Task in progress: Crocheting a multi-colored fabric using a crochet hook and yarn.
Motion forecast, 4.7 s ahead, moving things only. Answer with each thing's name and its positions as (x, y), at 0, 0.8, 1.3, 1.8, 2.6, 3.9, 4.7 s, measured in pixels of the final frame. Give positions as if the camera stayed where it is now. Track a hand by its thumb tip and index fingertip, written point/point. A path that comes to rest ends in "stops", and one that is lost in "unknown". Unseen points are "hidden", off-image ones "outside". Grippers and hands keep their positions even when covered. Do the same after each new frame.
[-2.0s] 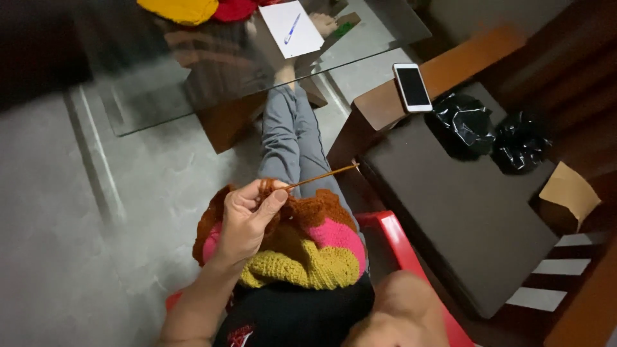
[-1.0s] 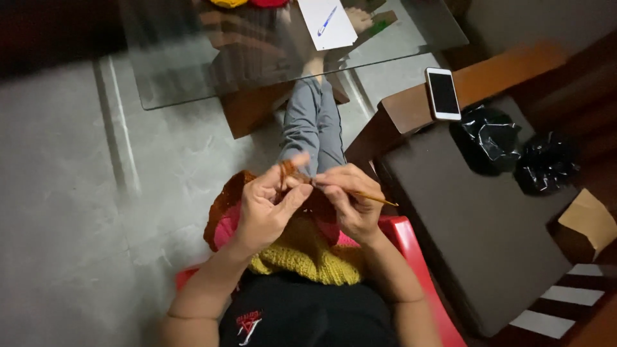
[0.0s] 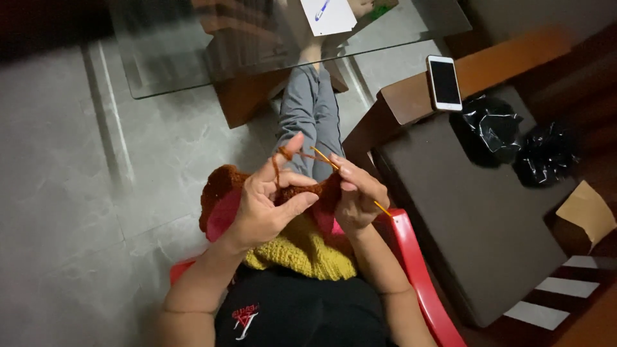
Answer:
gold crochet hook: (351, 181) (335, 195) (371, 211) (371, 191) (339, 211) (344, 206) (350, 195)
left hand: (318, 197)/(305, 148) (305, 191)/(298, 152) (308, 196)/(305, 173) (305, 182)/(305, 174) (311, 198)/(313, 175) (316, 202)/(310, 153) (322, 208)/(317, 163)
right hand: (346, 185)/(340, 172) (329, 227)/(328, 196) (365, 215)/(349, 202) (366, 191)/(351, 190) (316, 193)/(319, 187) (322, 207)/(323, 198) (343, 194)/(336, 191)

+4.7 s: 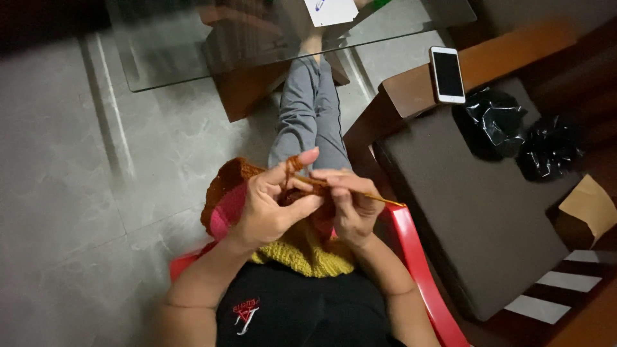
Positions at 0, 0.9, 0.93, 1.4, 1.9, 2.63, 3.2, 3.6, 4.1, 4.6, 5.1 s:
gold crochet hook: (349, 190) (334, 193) (333, 184) (351, 164) (359, 176) (372, 196) (365, 187) (367, 185) (333, 201) (364, 208) (370, 201)
left hand: (321, 203)/(316, 158) (312, 194)/(289, 130) (314, 195)/(288, 132) (299, 189)/(296, 145) (297, 180)/(289, 145) (300, 194)/(292, 178) (280, 152)/(282, 143) (309, 204)/(286, 141) (312, 196)/(288, 132) (300, 202)/(300, 150) (311, 195)/(303, 150)
right hand: (342, 190)/(335, 186) (328, 188)/(323, 175) (326, 181)/(320, 175) (356, 158)/(343, 160) (329, 205)/(322, 202) (374, 200)/(354, 196) (364, 185)/(351, 188) (370, 186)/(353, 184) (317, 203)/(319, 192) (361, 206)/(350, 198) (369, 200)/(356, 195)

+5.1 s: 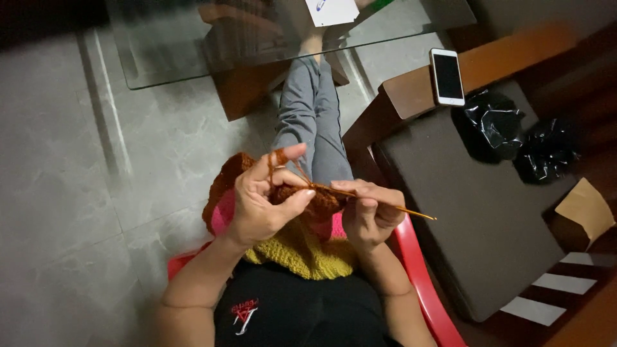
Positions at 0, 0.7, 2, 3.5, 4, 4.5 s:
gold crochet hook: (371, 200) (356, 202) (347, 192) (379, 185) (371, 191) (372, 191)
left hand: (312, 195)/(304, 149) (316, 197)/(310, 152) (321, 193)/(275, 127) (314, 191)/(307, 141) (318, 195)/(316, 173) (320, 193)/(318, 175)
right hand: (370, 199)/(357, 194) (349, 202)/(342, 193) (344, 193)/(342, 186) (387, 186)/(375, 183) (372, 192)/(363, 188) (371, 194)/(362, 190)

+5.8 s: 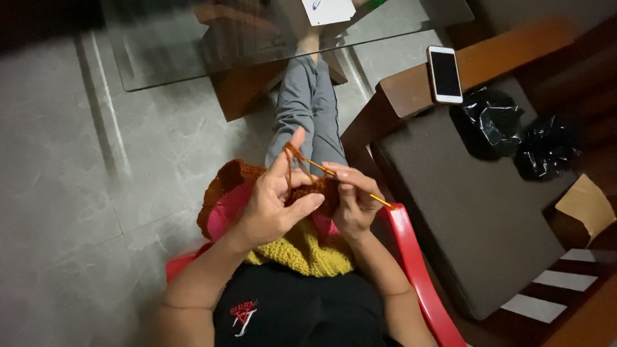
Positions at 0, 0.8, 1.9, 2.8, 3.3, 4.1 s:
gold crochet hook: (349, 183) (366, 189) (353, 184) (364, 202) (372, 213) (341, 192)
left hand: (319, 199)/(302, 136) (286, 161)/(225, 108) (318, 199)/(284, 122) (303, 187)/(279, 130) (310, 203)/(297, 137) (312, 186)/(290, 132)
right hand: (345, 183)/(338, 176) (364, 189)/(356, 183) (347, 187)/(345, 179) (341, 221)/(337, 196) (362, 214)/(347, 201) (325, 187)/(322, 180)

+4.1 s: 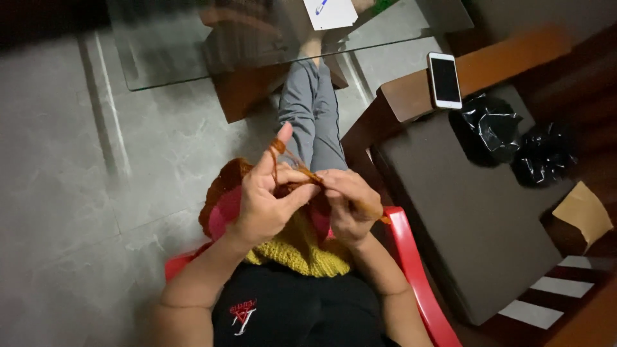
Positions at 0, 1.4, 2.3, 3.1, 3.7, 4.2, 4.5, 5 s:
gold crochet hook: (343, 194) (369, 203) (414, 174) (379, 162) (396, 185) (421, 171) (412, 167) (399, 158)
brown, pink and yellow crocheted fabric: (287, 227) hidden (272, 184) (283, 193) (294, 201) (297, 194) (294, 189) (302, 186)
left hand: (315, 187)/(293, 133) (311, 198)/(313, 160) (336, 169)/(342, 146) (357, 189)/(343, 127) (373, 189)/(357, 141) (365, 186)/(365, 147) (368, 186)/(365, 153) (365, 170)/(363, 153)
right hand: (327, 189)/(324, 181) (371, 202)/(355, 199) (386, 171)/(377, 169) (384, 154)/(374, 159) (385, 185)/(381, 166) (431, 168)/(413, 172) (419, 163)/(404, 166) (403, 152)/(393, 159)

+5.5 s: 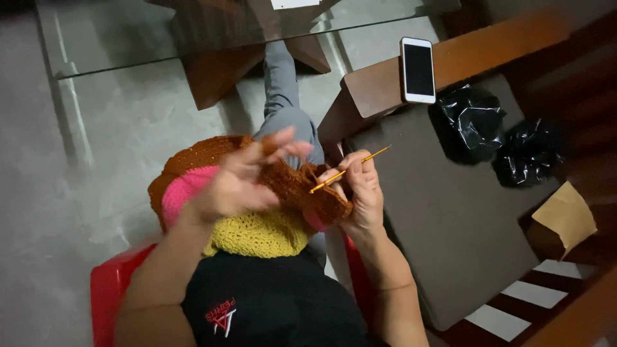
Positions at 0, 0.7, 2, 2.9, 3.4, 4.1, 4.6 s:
gold crochet hook: (350, 169) (346, 180) (321, 213) (360, 189) (363, 195) (377, 216) (355, 191)
brown, pink and yellow crocheted fabric: (247, 199) (234, 200) (233, 205) (239, 211) stops
left hand: (280, 204)/(287, 131) (315, 194)/(298, 135) (306, 204)/(302, 150) (300, 199)/(302, 182) (305, 229)/(313, 163) (310, 210)/(315, 158) (317, 204)/(315, 160)
right hand: (356, 160)/(346, 163) (339, 180)/(335, 172) (308, 206)/(312, 209) (365, 189)/(354, 187) (365, 196)/(354, 192) (368, 217)/(353, 209) (355, 190)/(347, 186)

